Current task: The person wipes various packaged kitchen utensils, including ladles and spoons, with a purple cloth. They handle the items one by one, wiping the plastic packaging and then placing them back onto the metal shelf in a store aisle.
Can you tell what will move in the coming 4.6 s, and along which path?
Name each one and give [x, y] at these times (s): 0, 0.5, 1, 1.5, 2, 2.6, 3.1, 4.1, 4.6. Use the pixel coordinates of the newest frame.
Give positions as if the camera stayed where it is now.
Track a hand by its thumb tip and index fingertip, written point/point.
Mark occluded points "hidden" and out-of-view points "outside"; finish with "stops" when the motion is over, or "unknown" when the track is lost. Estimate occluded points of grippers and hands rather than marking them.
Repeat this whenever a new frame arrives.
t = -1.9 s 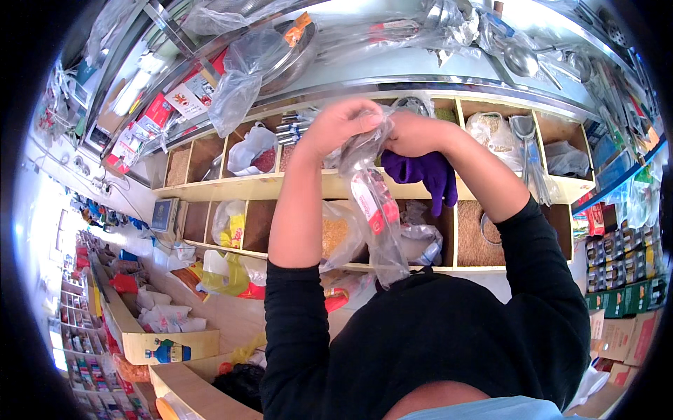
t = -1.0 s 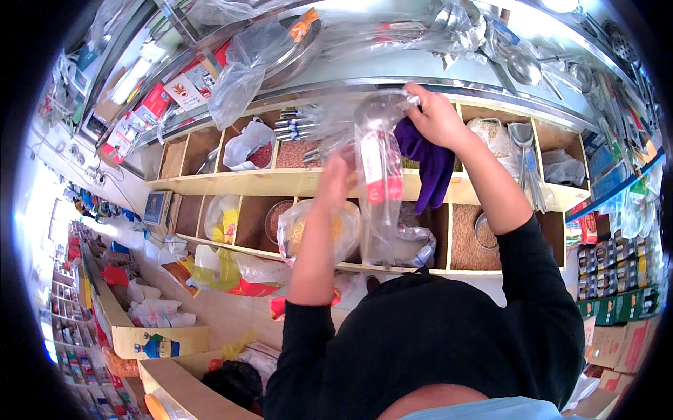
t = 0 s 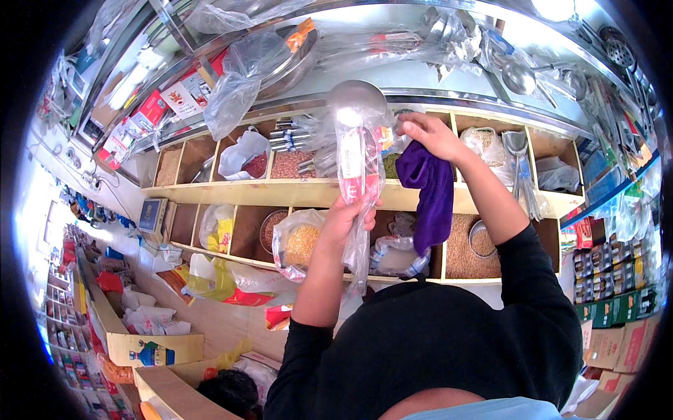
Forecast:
purple cloth: [429, 189] [423, 146] [434, 155] [418, 133] [406, 239] [398, 167] [422, 74] [392, 74] [399, 81]
packaged steel ladle with red label: [357, 163] [385, 155] [386, 141] [392, 140] [352, 129] [368, 101] [375, 46] [357, 56] [370, 52]
left hand: [365, 195]/[371, 187] [383, 225]/[386, 205] [354, 214]/[361, 202] [358, 208]/[368, 205] [324, 209]/[336, 204] [289, 174]/[302, 165] [318, 186]/[326, 176] [291, 86]/[296, 71] [292, 91]/[296, 73]
right hand: [403, 128]/[399, 122] [408, 90]/[408, 88] [423, 83]/[426, 86] [379, 134]/[370, 116] [391, 195]/[384, 184] [390, 89]/[386, 97] [411, 25]/[404, 30] [396, 4]/[389, 10] [386, 32]/[394, 33]

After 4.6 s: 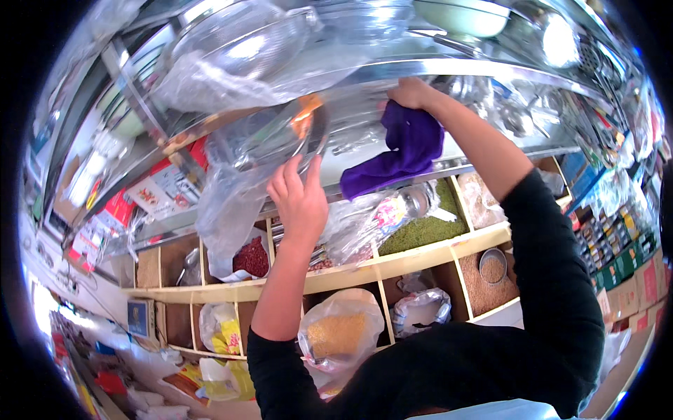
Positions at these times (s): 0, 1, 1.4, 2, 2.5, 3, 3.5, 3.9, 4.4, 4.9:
purple cloth: [405, 147] [540, 279] [538, 262] [542, 254] [539, 263] [566, 232] [568, 250] [535, 255] [536, 187] [533, 229]
packaged steel ladle with red label: [370, 118] [384, 105] stops
unwrapped steel ladle: [522, 115] [522, 115] [522, 115] [522, 115] [514, 98] [551, 186] [533, 206] [507, 209] [515, 234] [512, 242]
left hand: [308, 184]/[312, 162] [463, 114]/[431, 68] [455, 120]/[426, 74] [502, 132]/[503, 99] [514, 109]/[515, 99] [546, 177]/[559, 172] [538, 205]/[537, 184] [518, 212]/[516, 201] [527, 235]/[528, 233] [523, 240]/[518, 236]
right hand: [386, 92]/[389, 91] [531, 241]/[528, 231] [535, 236]/[531, 230] [552, 227]/[539, 229] [546, 243]/[535, 243] [582, 217]/[564, 209] [564, 254]/[558, 227] [539, 262]/[536, 233] [536, 206]/[543, 162] [533, 202]/[529, 196]

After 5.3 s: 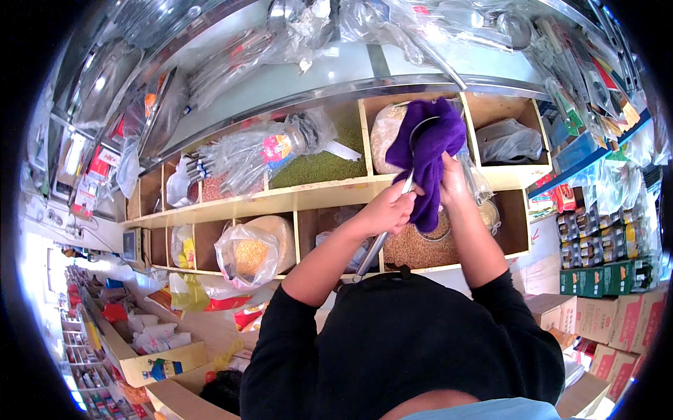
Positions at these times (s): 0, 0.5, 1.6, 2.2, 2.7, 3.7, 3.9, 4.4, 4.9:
purple cloth: [426, 152] [453, 147] [337, 231] [296, 275] [352, 259] [362, 260] [365, 257] [364, 229] [461, 220]
unwrapped steel ladle: [407, 187] [429, 186] [344, 173] [208, 231] [269, 163] [270, 158] stops
left hand: [417, 196]/[422, 195] [414, 222]/[409, 220] [338, 259]/[345, 242] [189, 221]/[199, 219] [267, 171]/[268, 173] [284, 162]/[283, 147] [282, 170]/[283, 154] [363, 225]/[378, 221] [469, 184]/[467, 152]
right hand: [438, 144]/[434, 135] [463, 141]/[452, 132] [329, 224]/[324, 205] [297, 280]/[289, 267] [358, 268]/[360, 255] [373, 261]/[375, 247] [371, 259]/[374, 242] [352, 252]/[371, 226] [495, 209]/[477, 195]

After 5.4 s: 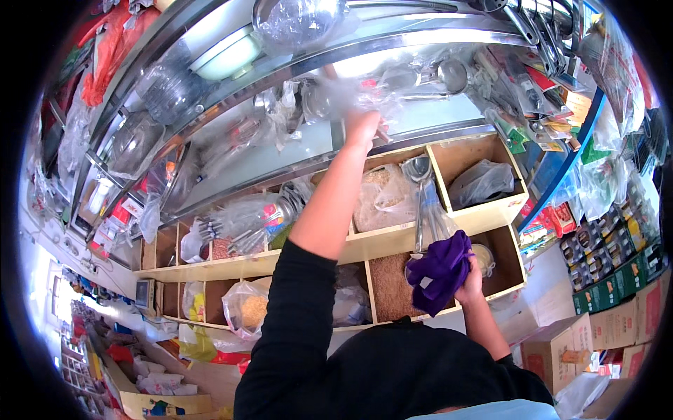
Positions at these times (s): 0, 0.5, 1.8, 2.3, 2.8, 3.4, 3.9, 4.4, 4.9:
purple cloth: [440, 272] [445, 258] [476, 199] [412, 339] [459, 376] [503, 276] [484, 269] [510, 287] [438, 275]
packaged steel ladle with blue label: [349, 103] [356, 138] [382, 220] [436, 242] [433, 254] [437, 299] [439, 291] [444, 281] [467, 253]
crumpled clear plastic scrap: hidden [375, 193] [382, 299] [390, 319] [463, 340] hidden hidden hidden hidden
left hand: [378, 116]/[366, 109] [366, 198]/[352, 168] [365, 271]/[374, 266] [405, 280]/[420, 277] [394, 286]/[401, 286] [404, 314]/[407, 314] [401, 313]/[405, 311] [401, 300]/[401, 305] [424, 294]/[426, 299]
right hand: [468, 252]/[448, 245] [473, 239]/[453, 233] [497, 194]/[496, 177] [409, 325]/[409, 309] [469, 358]/[470, 354] [474, 292]/[480, 258] [501, 262]/[513, 254] [522, 287]/[538, 272] [444, 269]/[470, 259]

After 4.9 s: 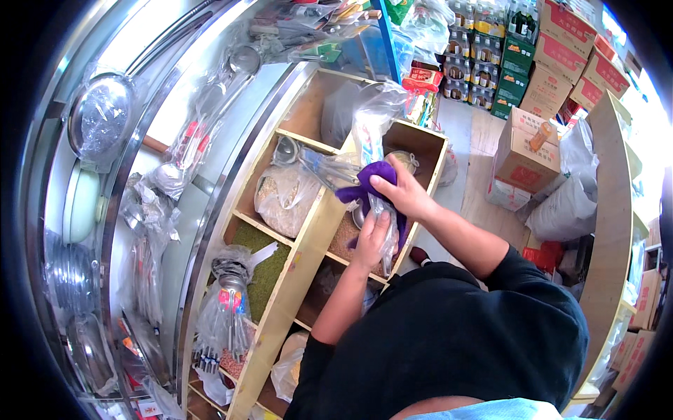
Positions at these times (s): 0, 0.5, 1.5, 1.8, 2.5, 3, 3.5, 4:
purple cloth: [375, 191] [399, 143] [377, 215] [404, 232] [435, 167] [431, 169] [419, 167] [437, 165]
packaged steel ladle with blue label: [374, 152] [344, 141] [330, 171] [336, 177] [400, 188] [392, 194] [390, 196] [398, 190]
left hand: [383, 214]/[390, 216] [371, 210]/[355, 199] [346, 177]/[343, 159] [352, 179]/[349, 164] [411, 197]/[413, 177] [404, 200]/[404, 184] [402, 201]/[402, 186] [409, 199]/[410, 185]
right hand: [373, 180]/[384, 157] [423, 120]/[391, 121] [374, 222]/[366, 205] [408, 235]/[387, 204] [416, 146]/[415, 152] [407, 139]/[397, 131] [399, 151]/[396, 146] [411, 132]/[402, 115]

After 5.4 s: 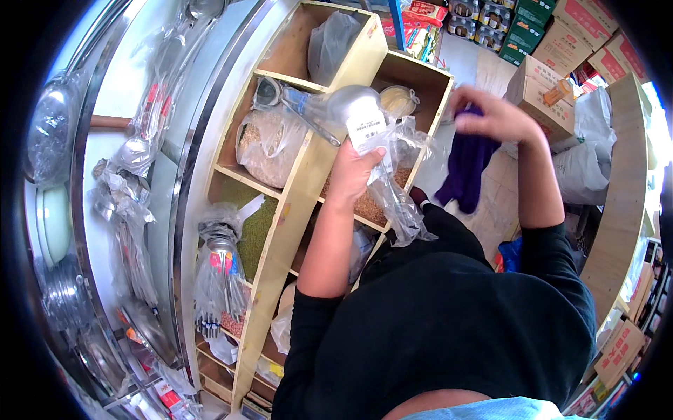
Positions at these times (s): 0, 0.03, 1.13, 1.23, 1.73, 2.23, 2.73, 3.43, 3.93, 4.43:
purple cloth: [469, 163] [478, 133] [454, 141] [444, 153] [442, 121] [435, 118] [473, 65] [537, 174] [390, 208] [458, 212]
packaged steel ladle with blue label: [373, 147] [376, 147] [388, 146] [393, 145] [400, 143] [399, 147] [404, 149] [388, 139] [413, 137] [380, 149]
left hand: [383, 150]/[382, 129] [387, 150]/[386, 130] [400, 149]/[401, 129] [404, 147]/[405, 128] [402, 134]/[411, 139] [385, 110]/[405, 112] [382, 97]/[411, 100] [343, 92]/[382, 93] [347, 98]/[357, 92] [345, 104]/[336, 101]
right hand: [460, 124]/[456, 106] [466, 100]/[465, 85] [443, 148]/[439, 101] [436, 146]/[428, 108] [398, 77]/[412, 73] [390, 71]/[405, 80] [414, 106]/[382, 70] [480, 181]/[483, 160] [417, 204]/[408, 196] [415, 202]/[413, 193]

